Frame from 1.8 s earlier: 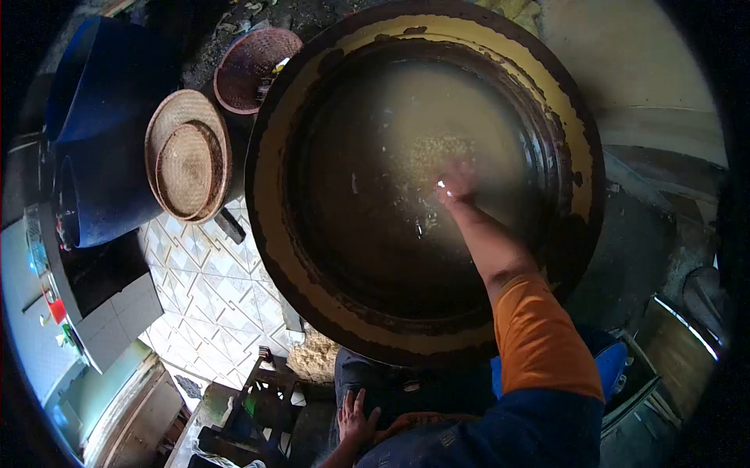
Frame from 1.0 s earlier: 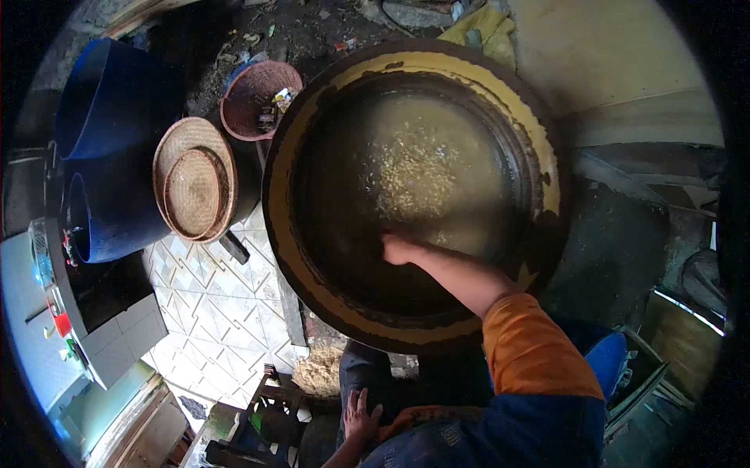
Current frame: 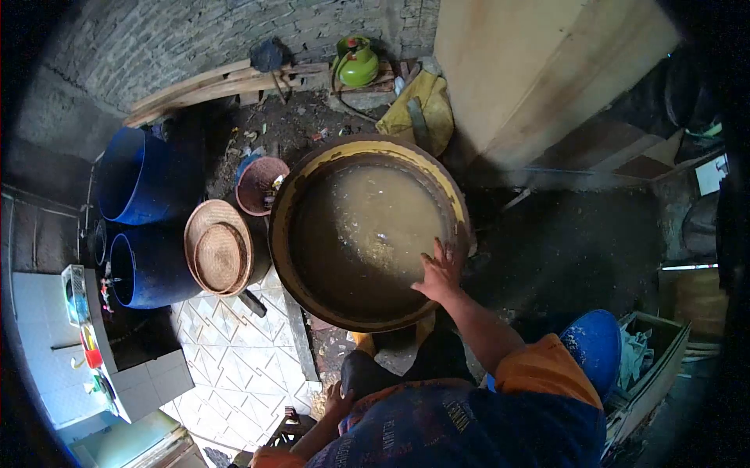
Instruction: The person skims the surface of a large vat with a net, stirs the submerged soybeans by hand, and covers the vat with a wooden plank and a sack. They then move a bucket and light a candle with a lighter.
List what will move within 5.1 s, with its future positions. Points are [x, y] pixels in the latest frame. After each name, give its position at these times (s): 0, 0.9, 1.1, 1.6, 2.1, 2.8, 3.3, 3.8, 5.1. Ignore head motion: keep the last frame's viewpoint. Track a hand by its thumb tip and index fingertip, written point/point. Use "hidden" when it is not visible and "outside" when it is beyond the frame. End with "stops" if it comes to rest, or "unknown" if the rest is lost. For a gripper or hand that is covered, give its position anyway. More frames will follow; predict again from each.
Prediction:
left hand: [355, 390]/[341, 379] [392, 393]/[389, 379] [390, 392]/[387, 380] [390, 393]/[389, 387] [427, 387]/[422, 372] [481, 374]/[471, 355] [482, 358]/[469, 345] [478, 351]/[466, 343] [502, 296]/[480, 298]
right hand: [408, 274]/[417, 253] [495, 379]/[492, 373] [499, 381]/[497, 375] [503, 379]/[501, 373] [536, 347]/[538, 340] [551, 331]/[545, 327] [563, 306]/[560, 305] [563, 293]/[561, 293] [482, 210]/[483, 209]

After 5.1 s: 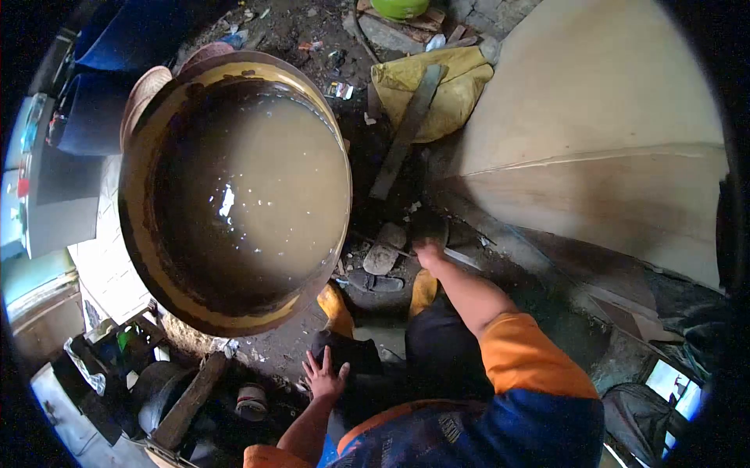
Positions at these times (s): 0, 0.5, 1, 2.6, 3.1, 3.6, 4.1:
long grey-green wooden plank: [408, 129] [408, 129] [397, 125] [269, 200] [282, 176] stops
left hand: [349, 363]/[327, 346] [348, 350]/[328, 333] [351, 346]/[331, 328] [339, 356]/[317, 343] [341, 357]/[324, 341] [346, 347]/[324, 332] [349, 347]/[329, 330]
right hand: [413, 243]/[417, 243] [400, 213]/[400, 208] [378, 170]/[379, 168] [242, 318]/[249, 300] [308, 341]/[282, 317] [409, 179]/[411, 176] [407, 140]/[408, 136]

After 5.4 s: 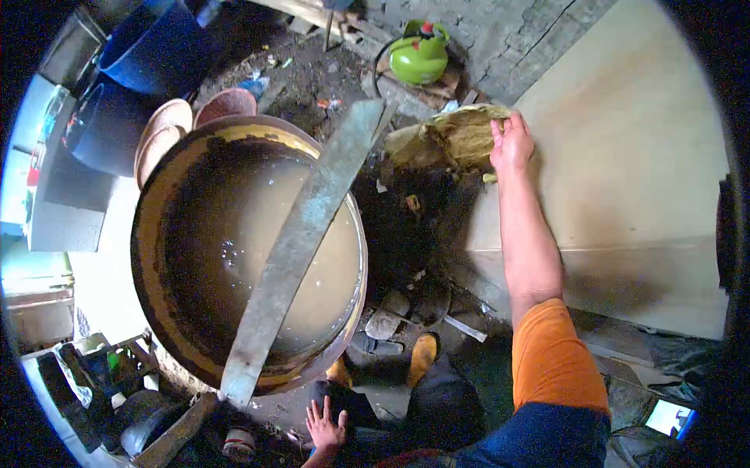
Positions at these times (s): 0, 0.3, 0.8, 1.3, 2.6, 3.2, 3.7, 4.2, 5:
yellow woven sack: [451, 140] [478, 90] outside hidden [82, 275] [132, 225] [143, 231] [137, 232] [143, 197]
left hand: [345, 410]/[325, 395] [328, 429]/[314, 416] [308, 445]/[301, 435] [252, 456]/[252, 437] [102, 368]/[134, 351] [130, 330]/[137, 326] [145, 337]/[150, 334] [141, 343]/[146, 345] [142, 347]/[148, 355]
right hand: [515, 110]/[513, 106] [585, 43]/[582, 41] unknown

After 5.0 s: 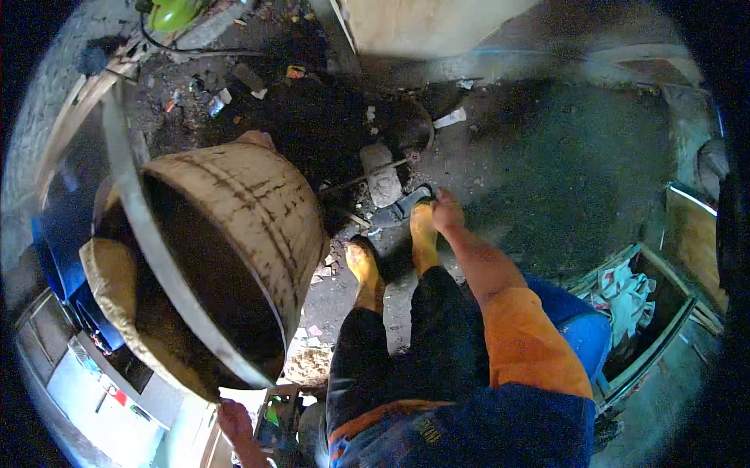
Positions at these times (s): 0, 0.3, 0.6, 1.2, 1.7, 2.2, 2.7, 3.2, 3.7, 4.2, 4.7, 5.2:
yellow woven sack: [131, 322] [129, 341] [133, 360] [134, 369] [133, 369] [138, 371] [141, 349] [136, 333] [141, 316] [150, 312] [156, 300] hidden
left hand: [219, 400]/[225, 401] [220, 409]/[224, 403] [240, 413]/[237, 423] [234, 421]/[237, 422] [237, 424]/[231, 415] [240, 419]/[234, 411] [260, 420]/[245, 400] [226, 400]/[232, 402] [236, 394]/[239, 393] [229, 387]/[235, 389] [249, 373]/[253, 374] [355, 379]/[351, 378]
right hand: [431, 199]/[440, 186] [418, 168]/[417, 150] [413, 161]/[409, 147] [411, 159]/[414, 145] [412, 158]/[416, 148] [409, 158]/[407, 148] [408, 157]/[408, 146] [411, 158]/[407, 147] [415, 181]/[412, 165] [450, 309]/[458, 290] [461, 421]/[470, 406] [423, 441]/[422, 435]

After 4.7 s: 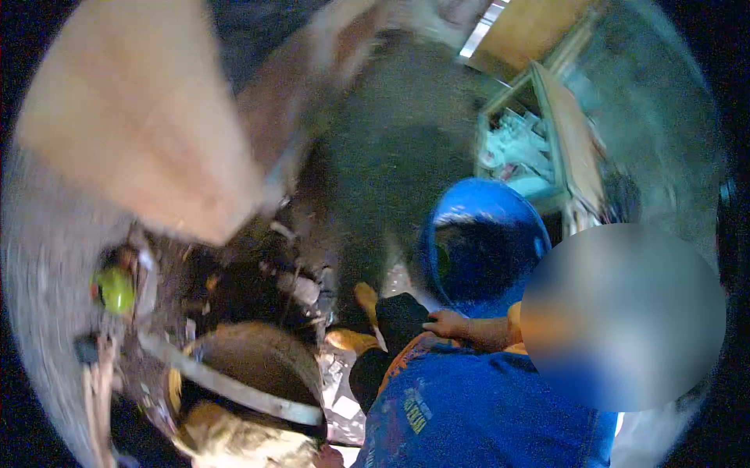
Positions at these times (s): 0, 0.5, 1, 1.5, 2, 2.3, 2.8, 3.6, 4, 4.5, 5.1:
white candle: hidden hidden hidden hidden hidden [516, 263] [351, 327] [331, 300] [326, 287] stops
small blue lighter: hidden [592, 279] [592, 279] [595, 275] [564, 271] [529, 265] [366, 288] [298, 261] stops
left hand: [322, 433]/[327, 434] [342, 361]/[345, 365] [423, 344]/[419, 349] [434, 347]/[427, 352] [401, 366]/[390, 366] [452, 318]/[443, 309] [345, 318]/[348, 314] [330, 296]/[332, 295] [324, 283]/[327, 283] stops
right hand: [424, 323]/[430, 314] [463, 366]/[462, 365] [593, 276]/[600, 273] [593, 279]/[597, 280] [592, 269]/[596, 264] [519, 265]/[517, 268] [361, 294]/[360, 286] [294, 264]/[295, 255] [301, 262]/[292, 258] [297, 265]/[293, 258] [292, 266]/[297, 256]

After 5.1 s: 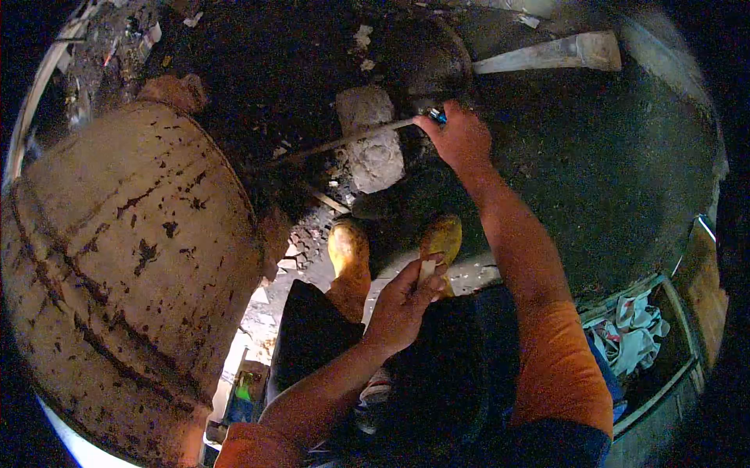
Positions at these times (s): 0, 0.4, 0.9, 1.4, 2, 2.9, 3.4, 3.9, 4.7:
white candle: [427, 271] [424, 270] [423, 267] [391, 249] [376, 234] [365, 228] [365, 225] [368, 225] [370, 190]
small blue lighter: [437, 117] [439, 118] [438, 111] [445, 158] [402, 195] [385, 200] [385, 201] [387, 201] [418, 156]
left hand: [434, 275]/[437, 259] [433, 272]/[434, 255] [428, 268]/[434, 251] [397, 249]/[402, 234] [368, 233]/[381, 226] [355, 233]/[377, 234] [357, 231]/[377, 230] [358, 228]/[380, 229] [375, 194]/[377, 185]
right hand: [417, 116]/[447, 111] [420, 112]/[448, 107] [421, 107]/[451, 109] [452, 129]/[442, 133] [392, 170]/[391, 184] [373, 181]/[370, 187] [373, 178]/[367, 187] [378, 182]/[373, 190] [424, 131]/[408, 138]

